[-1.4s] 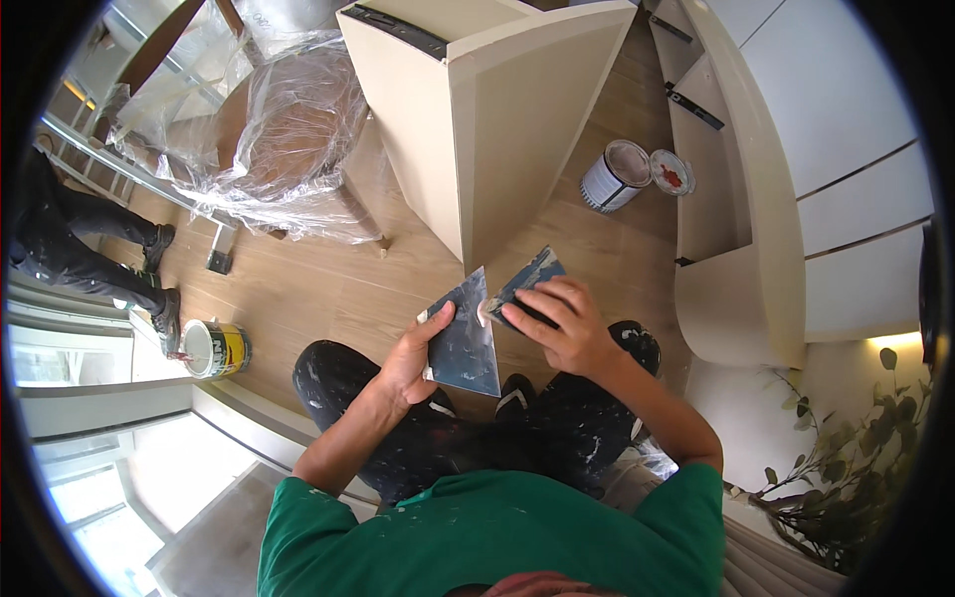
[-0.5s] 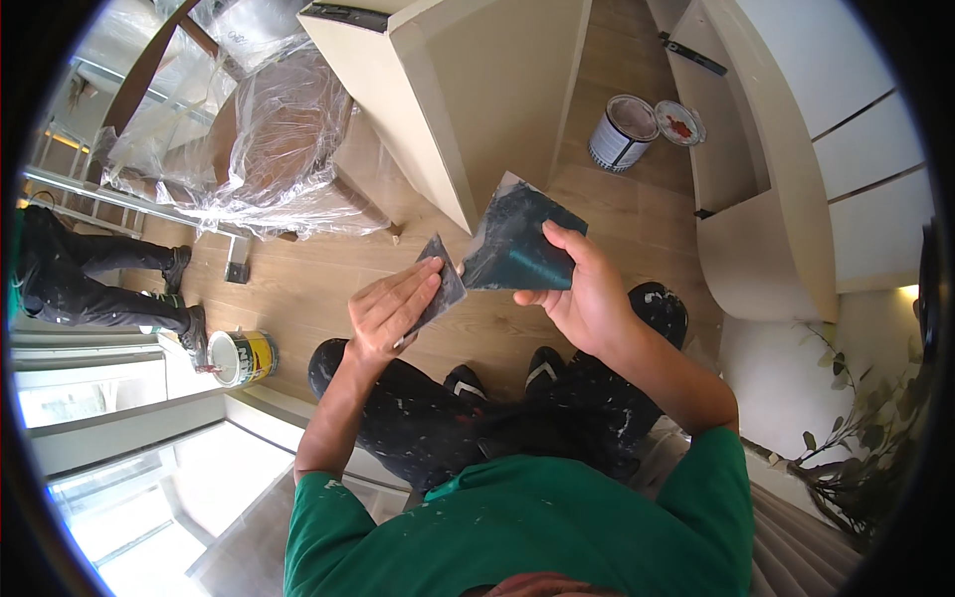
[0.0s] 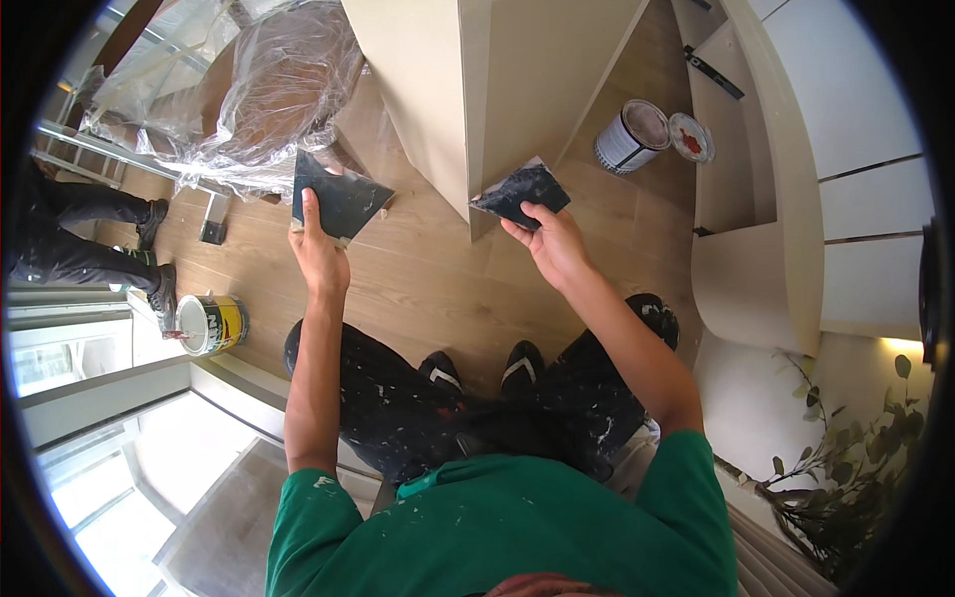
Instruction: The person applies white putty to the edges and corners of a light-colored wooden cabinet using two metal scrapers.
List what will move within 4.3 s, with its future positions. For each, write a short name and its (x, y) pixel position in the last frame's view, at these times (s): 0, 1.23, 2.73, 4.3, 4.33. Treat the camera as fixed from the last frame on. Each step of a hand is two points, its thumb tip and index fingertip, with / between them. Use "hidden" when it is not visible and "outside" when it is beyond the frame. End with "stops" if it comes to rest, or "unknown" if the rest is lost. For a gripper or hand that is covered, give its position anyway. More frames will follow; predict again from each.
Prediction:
metal scraper with pale handle: (337, 200) hidden (441, 281) (336, 210) (335, 210)
metal scraper with black handle: (522, 194) (518, 184) (553, 234) (510, 173) (508, 172)
right hand: (526, 203)/(523, 193) (517, 191)/(516, 190) (564, 251)/(546, 220) (502, 208)/(480, 198) (500, 206)/(479, 196)

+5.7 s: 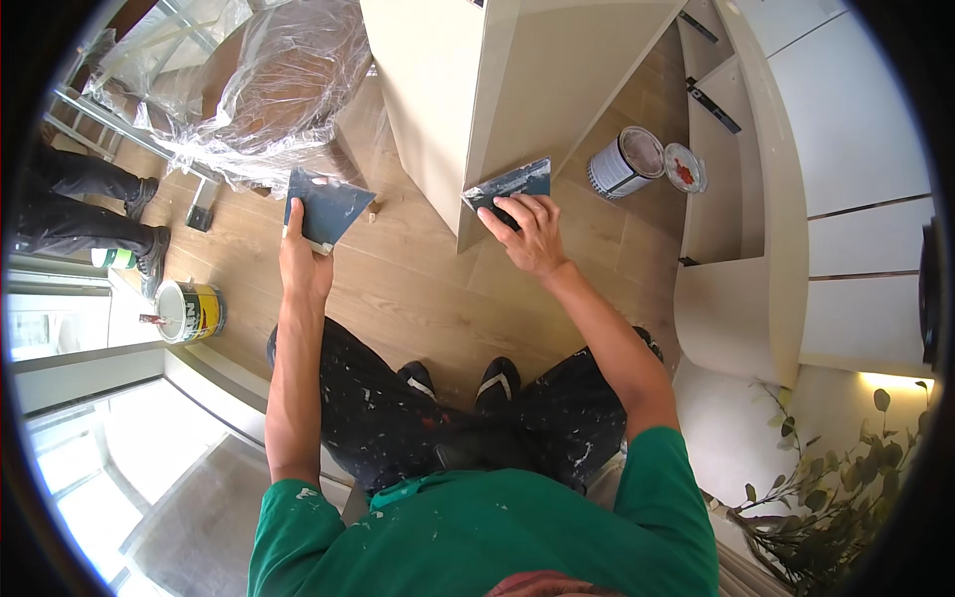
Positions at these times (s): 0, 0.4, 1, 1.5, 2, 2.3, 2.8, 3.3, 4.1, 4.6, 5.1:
metal scraper with pale handle: (325, 207) (323, 207) (326, 207) (327, 206) (374, 226) (417, 255) (350, 174) (353, 174) (370, 234) (413, 240) (313, 183)
metal scraper with black handle: (509, 190) (502, 186) (510, 189) (500, 184) (492, 234) (489, 244) (478, 249) (490, 206) (558, 258) (496, 304) (517, 186)
left hand: (295, 201)/(311, 190) (294, 200)/(311, 188) (294, 199)/(312, 189) (296, 199)/(311, 190) (342, 200)/(373, 196) (393, 211)/(424, 208) (318, 148)/(340, 141) (321, 152)/(342, 141) (317, 260)/(346, 230) (402, 268)/(421, 237) (298, 188)/(303, 195)
right hand: (497, 224)/(480, 214) (488, 220)/(466, 211) (503, 225)/(483, 213) (491, 220)/(469, 207) (494, 267)/(475, 249) (499, 265)/(476, 241) (481, 242)/(481, 236) (498, 201)/(496, 205) (597, 256)/(582, 210) (535, 272)/(495, 264) (528, 219)/(496, 200)

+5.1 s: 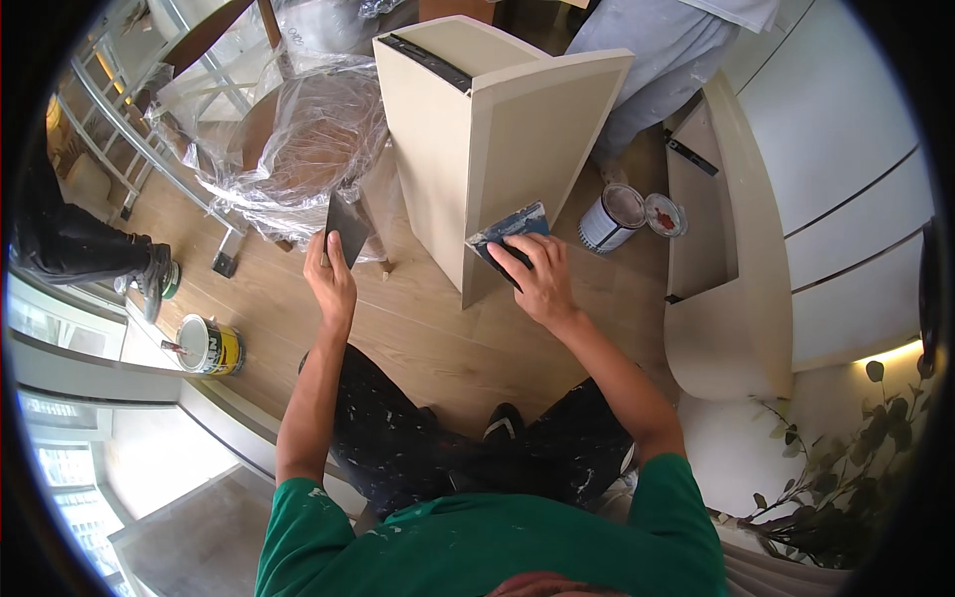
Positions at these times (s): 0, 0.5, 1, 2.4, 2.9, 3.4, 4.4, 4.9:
metal scraper with pale handle: (345, 231) (356, 229) (356, 228) (357, 228) (357, 227) (356, 230) (354, 228) (424, 300)
metal scraper with black handle: (509, 236) (504, 210) (505, 230) (514, 204) (516, 188) (518, 170) (515, 143) (477, 275)
left hand: (333, 234)/(335, 241) (346, 231)/(348, 230) (345, 231)/(347, 230) (345, 229)/(347, 229) (343, 229)/(345, 228) (342, 227)/(343, 234) (339, 228)/(340, 242) (402, 256)/(443, 257)
right hand: (520, 264)/(492, 246) (502, 242)/(479, 227) (503, 259)/(483, 245) (507, 237)/(488, 222) (506, 220)/(488, 205) (503, 207)/(483, 189) (496, 185)/(477, 164) (478, 328)/(451, 326)

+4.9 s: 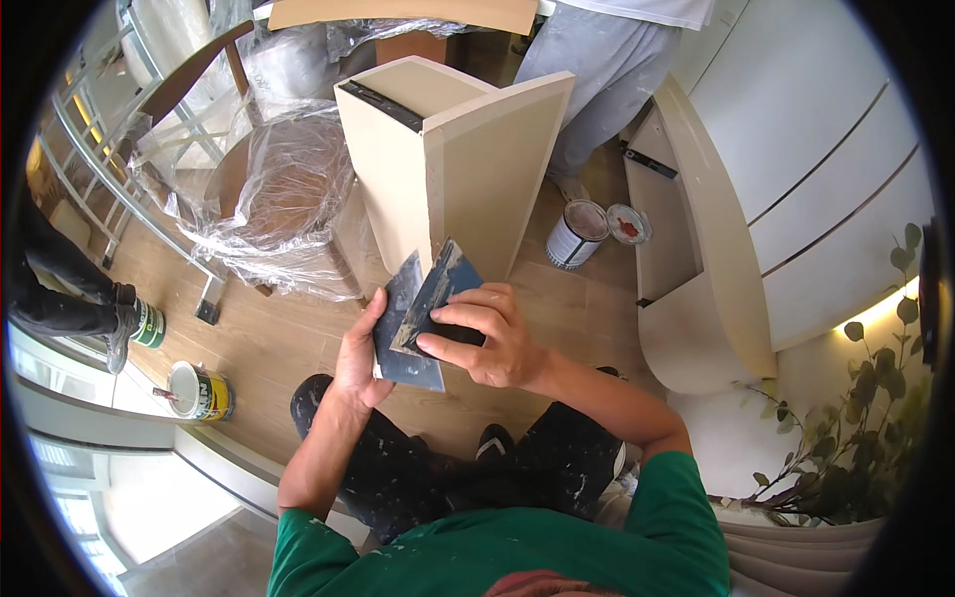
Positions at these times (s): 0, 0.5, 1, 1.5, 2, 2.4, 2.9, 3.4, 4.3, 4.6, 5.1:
metal scraper with pale handle: (400, 328) (338, 266) (307, 261) (308, 257) (401, 304) (343, 270) (319, 262) (315, 257) (321, 252) stops
metal scraper with black handle: (443, 298) (474, 173) (469, 211) (464, 260) (452, 298) (474, 194) (466, 237) (456, 309) (447, 305) (446, 281) (447, 204)
left hand: (376, 289)/(414, 287) (321, 240)/(331, 241) (296, 243)/(303, 245) (295, 243)/(305, 243) (377, 260)/(413, 260) (321, 242)/(337, 248) (296, 242)/(309, 247) (290, 239)/(305, 237) (296, 241)/(309, 232) stops
right hand: (451, 347)/(424, 346) (484, 211)/(452, 181) (466, 242)/(448, 227) (463, 288)/(444, 273) (453, 345)/(431, 337) (481, 234)/(452, 206) (464, 265)/(448, 244) (466, 325)/(457, 300) (456, 285)/(467, 303) (459, 258)/(471, 277) (465, 182)/(468, 195)

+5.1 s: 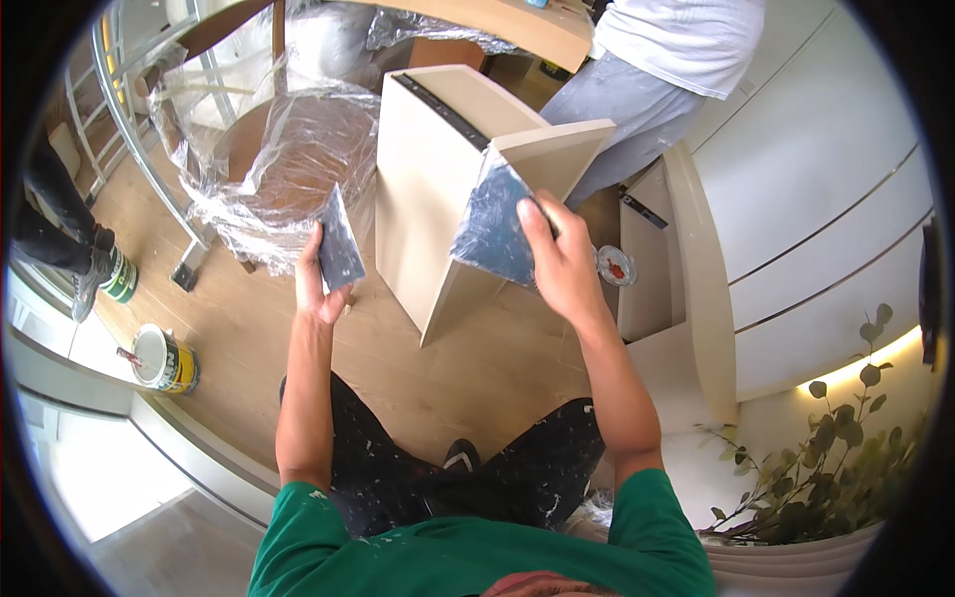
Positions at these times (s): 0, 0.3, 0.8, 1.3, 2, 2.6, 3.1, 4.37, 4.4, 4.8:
metal scraper with pale handle: (339, 245) (427, 297) (405, 284) (443, 300) (324, 269) (329, 269) (328, 269) (328, 269) (328, 269) (337, 271)
metal scraper with black handle: (497, 224) (489, 281) (579, 313) (527, 380) (533, 189) (518, 169) (512, 184) (519, 167) (518, 168) (503, 200)
left hand: (317, 225)/(332, 218) (412, 257)/(447, 262) (352, 299)/(377, 261) (425, 314)/(452, 304) (295, 261)/(310, 255) (297, 259)/(313, 254) (298, 259)/(313, 254) (297, 260)/(311, 254) (298, 260)/(311, 254) (305, 258)/(319, 252)
right hand: (522, 207)/(517, 219) (498, 338)/(473, 303) (610, 306)/(592, 279) (559, 322)/(532, 332) (527, 223)/(513, 197) (519, 204)/(495, 174) (503, 221)/(483, 198) (505, 200)/(492, 176) (504, 201)/(492, 177) (496, 233)/(479, 212)

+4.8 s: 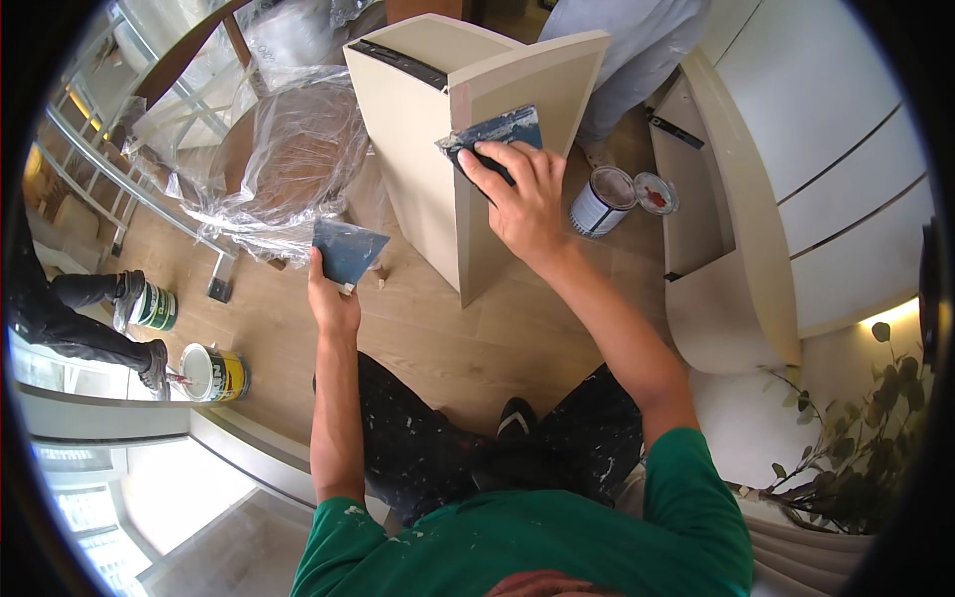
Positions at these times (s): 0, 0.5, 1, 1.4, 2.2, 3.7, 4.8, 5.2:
metal scraper with pale handle: (348, 252) (430, 279) (350, 254) (351, 251) (441, 291) (365, 266) (504, 320) (516, 325)
metal scraper with black handle: (491, 140) (474, 274) (504, 115) (497, 122) (476, 264) (436, 194) (629, 329) (586, 367)
left hand: (311, 248)/(327, 238) (412, 257)/(445, 251) (324, 232)/(337, 222) (324, 234)/(336, 221) (413, 253)/(439, 249) (342, 246)/(362, 231) (483, 301)/(491, 290) (504, 303)/(510, 300)
right hand: (493, 179)/(464, 160) (493, 327)/(457, 318) (513, 161)/(483, 118) (497, 156)/(474, 123) (481, 310)/(454, 299) (474, 245)/(460, 207) (642, 351)/(645, 301) (594, 369)/(585, 323)

